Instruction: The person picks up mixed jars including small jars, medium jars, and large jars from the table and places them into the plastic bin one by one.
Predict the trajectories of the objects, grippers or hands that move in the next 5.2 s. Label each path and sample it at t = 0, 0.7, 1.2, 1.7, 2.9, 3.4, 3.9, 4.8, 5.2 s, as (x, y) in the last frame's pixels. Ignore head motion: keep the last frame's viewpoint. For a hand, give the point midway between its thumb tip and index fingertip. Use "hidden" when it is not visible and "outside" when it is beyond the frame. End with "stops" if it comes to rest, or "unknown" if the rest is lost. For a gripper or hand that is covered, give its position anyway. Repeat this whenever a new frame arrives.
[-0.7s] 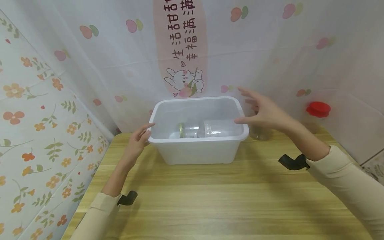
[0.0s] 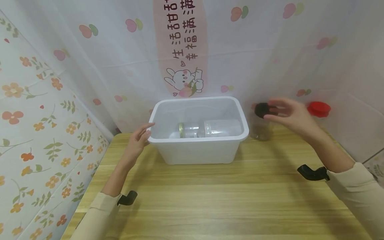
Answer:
right hand: (270, 110) (283, 119) (290, 123) (303, 124) (325, 106) (324, 107) (324, 106) (317, 108) (316, 107)

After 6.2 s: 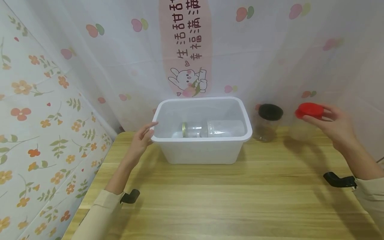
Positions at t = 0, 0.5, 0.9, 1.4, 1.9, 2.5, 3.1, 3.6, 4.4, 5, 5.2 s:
clear jar with red lid: (304, 122) (301, 125) (297, 129) (294, 131) (290, 131) (283, 131) (275, 126) (268, 118) (261, 110) (259, 103) (257, 100)
right hand: (313, 112) (312, 116) (307, 120) (304, 121) (301, 122) (293, 121) (285, 115) (275, 107) (262, 98) (255, 95) (252, 93)

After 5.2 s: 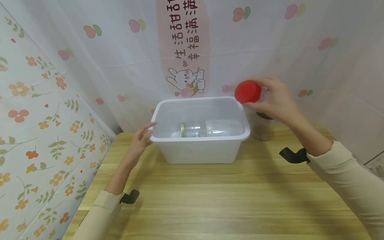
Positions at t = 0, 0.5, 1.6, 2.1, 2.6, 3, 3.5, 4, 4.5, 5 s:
clear jar with red lid: (254, 99) (245, 95) (214, 124) stops
right hand: (250, 92) (236, 91) (221, 95) (254, 97) (279, 107) (287, 115) (287, 120) (286, 124) (287, 127) (285, 123)

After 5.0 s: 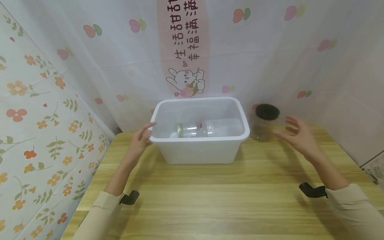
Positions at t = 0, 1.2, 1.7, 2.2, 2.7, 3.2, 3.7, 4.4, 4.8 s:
clear jar with black lid: (263, 123) (263, 123) (264, 122) (266, 124) (269, 125) (269, 125) (270, 123) (269, 118) (269, 113)
right hand: (285, 124) (273, 113) (272, 114) (276, 114) (279, 115) (279, 114) (278, 113) (275, 109) (273, 104)

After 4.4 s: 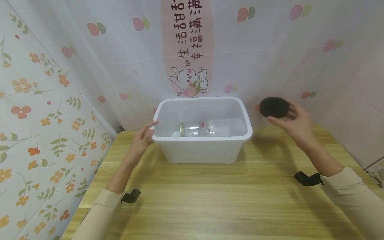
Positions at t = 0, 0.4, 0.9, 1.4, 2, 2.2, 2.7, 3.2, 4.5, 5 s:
clear jar with black lid: (272, 118) (273, 113) (271, 107) (268, 102) (264, 99) (263, 97) (257, 91) (252, 89) (230, 91) (218, 96)
right hand: (279, 109) (277, 105) (272, 100) (266, 94) (261, 93) (259, 91) (252, 84) (246, 82) (222, 85) (209, 91)

